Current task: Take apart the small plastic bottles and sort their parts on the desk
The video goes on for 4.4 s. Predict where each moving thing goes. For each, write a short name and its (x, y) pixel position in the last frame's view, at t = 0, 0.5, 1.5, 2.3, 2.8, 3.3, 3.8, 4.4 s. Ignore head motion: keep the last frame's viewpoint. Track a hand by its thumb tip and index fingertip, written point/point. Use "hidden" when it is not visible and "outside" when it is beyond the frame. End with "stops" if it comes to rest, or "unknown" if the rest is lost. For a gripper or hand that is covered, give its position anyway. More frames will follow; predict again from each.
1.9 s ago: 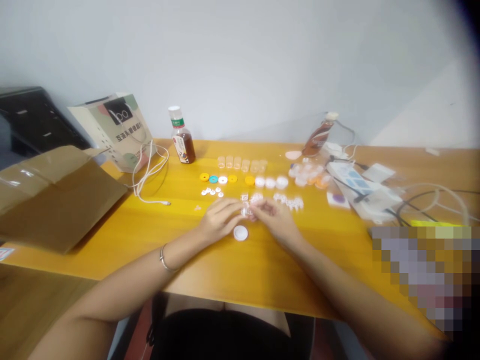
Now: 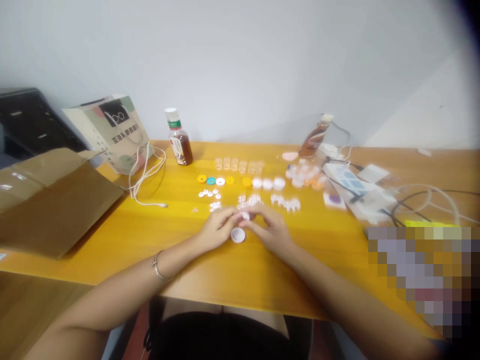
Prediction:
small white plastic insert: (245, 215) (243, 215) (242, 214) (243, 213) (251, 208) (247, 202) (246, 203) (245, 206)
right hand: (243, 222)/(241, 216) (245, 213)/(246, 217) (242, 222)/(242, 210) (242, 221)/(241, 212) (254, 203)/(255, 208) (247, 197)/(245, 195) (247, 197)/(246, 194) (249, 207)/(245, 203)

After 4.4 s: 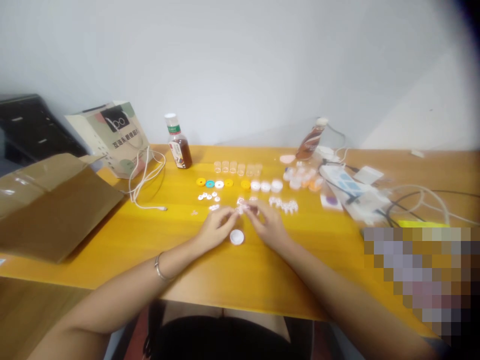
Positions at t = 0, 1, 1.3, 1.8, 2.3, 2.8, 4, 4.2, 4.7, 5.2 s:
white round bottle cap: (237, 237) (237, 239) (236, 237) (239, 234) (273, 187) stops
left hand: (237, 215)/(238, 221) (241, 234)/(244, 226) (238, 250)/(243, 233) (243, 250)/(243, 230) (242, 249)/(241, 232) (241, 248)/(243, 232) (238, 235)/(239, 232) (239, 233)/(239, 231) (239, 232)/(237, 231) (232, 223)/(232, 225)
right hand: (248, 209)/(243, 204) (284, 199)/(282, 200) (259, 206)/(264, 209) (237, 242)/(238, 232) (269, 192)/(272, 181) (269, 185)/(265, 176) (241, 240)/(242, 232) stops

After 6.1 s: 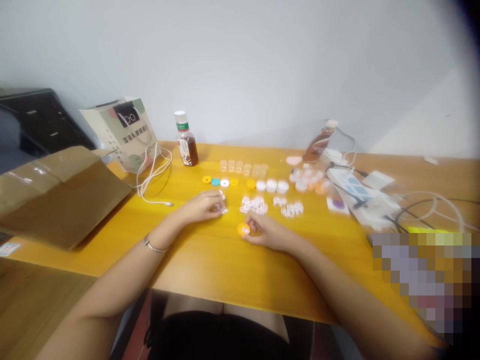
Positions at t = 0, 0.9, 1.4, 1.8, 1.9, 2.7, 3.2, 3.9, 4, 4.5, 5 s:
left hand: (225, 211)/(223, 211) (244, 230)/(245, 228) (246, 229)/(245, 228) (248, 228)/(246, 228) (248, 227)/(247, 228) (222, 206)/(222, 206) (218, 206)/(220, 208) (243, 228)/(241, 228) stops

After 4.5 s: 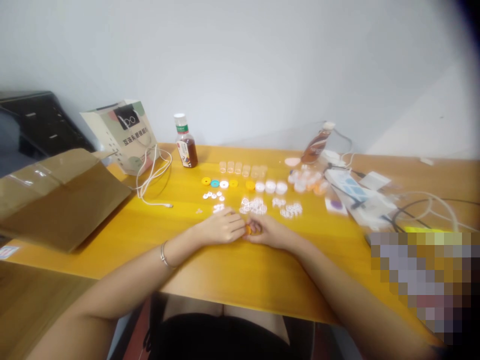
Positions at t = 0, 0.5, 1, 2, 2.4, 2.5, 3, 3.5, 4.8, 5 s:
orange plastic disc: (247, 230) (248, 230) (246, 231) (243, 230) (244, 229) (244, 229) (244, 230) (249, 225) (214, 181) (216, 182)
small plastic bottle body: hidden hidden (246, 234) (245, 234) (245, 235) (245, 235) (246, 234) (248, 231) (294, 180) (304, 178)
left hand: (242, 230)/(242, 229) (242, 229)/(241, 229) (243, 230)/(243, 228) (224, 209)/(223, 209) (193, 209)/(195, 211) (193, 209)/(196, 212) (202, 202)/(197, 206) (241, 230)/(246, 229) (216, 184)/(216, 186) (226, 197)/(227, 198)
right hand: (247, 236)/(250, 230) (245, 236)/(251, 230) (246, 236)/(249, 231) (246, 237)/(249, 231) (247, 237)/(249, 230) (247, 237)/(249, 230) (247, 237)/(248, 230) (246, 231)/(248, 227) (286, 189)/(285, 187) (304, 184)/(304, 175)

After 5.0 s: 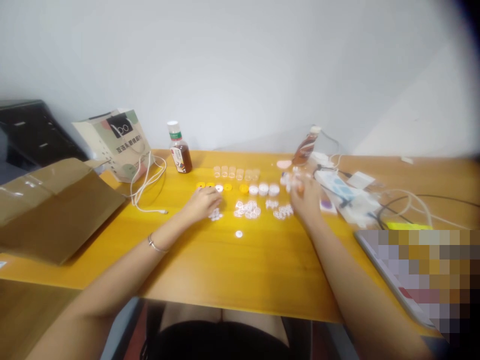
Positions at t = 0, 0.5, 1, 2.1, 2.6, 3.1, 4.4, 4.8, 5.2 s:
small white plastic washer: (239, 233) (240, 234) (214, 202) stops
small plastic bottle with white top: hidden hidden (296, 184) (239, 230) (236, 228) (236, 226) (239, 231) stops
left hand: (220, 201)/(221, 202) (241, 237)/(246, 240) (214, 203)/(216, 201) (228, 236)/(226, 230) (237, 237)/(229, 229) (239, 237)/(231, 228) (239, 242)/(236, 233) stops
right hand: (294, 186)/(294, 177) (291, 188)/(290, 179) (294, 184)/(296, 180) (239, 235)/(236, 225) (238, 233)/(238, 224) (237, 233)/(239, 227) (237, 236)/(241, 220) (238, 235)/(236, 219) (239, 236)/(233, 223)

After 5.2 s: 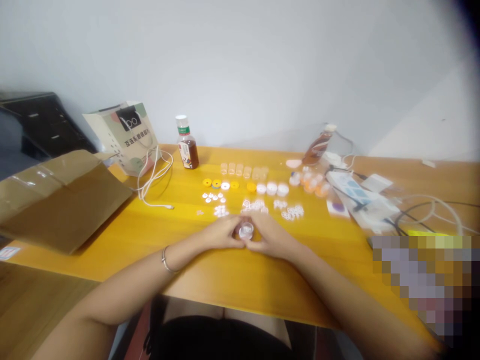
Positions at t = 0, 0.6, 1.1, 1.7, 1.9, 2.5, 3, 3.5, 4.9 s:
clear plastic cap: (246, 229) (248, 227) (246, 229) (246, 229) (247, 229) (235, 203) (219, 169) stops
white plastic bottle insert: hidden hidden hidden hidden hidden (246, 233) (247, 233) (247, 233) (242, 215)
left hand: (243, 242)/(245, 232) (244, 242)/(246, 230) (243, 243)/(244, 232) (245, 245)/(245, 231) (242, 241)/(247, 227) (238, 210)/(235, 199) (222, 174)/(220, 168) (225, 174)/(223, 168) (244, 219)/(240, 217)
right hand: (247, 236)/(241, 222) (247, 235)/(242, 220) (245, 235)/(244, 216) (246, 237)/(245, 229) (248, 239)/(248, 232) (244, 241)/(248, 234) (250, 241)/(248, 234) (250, 241)/(248, 235) (248, 238)/(245, 230)

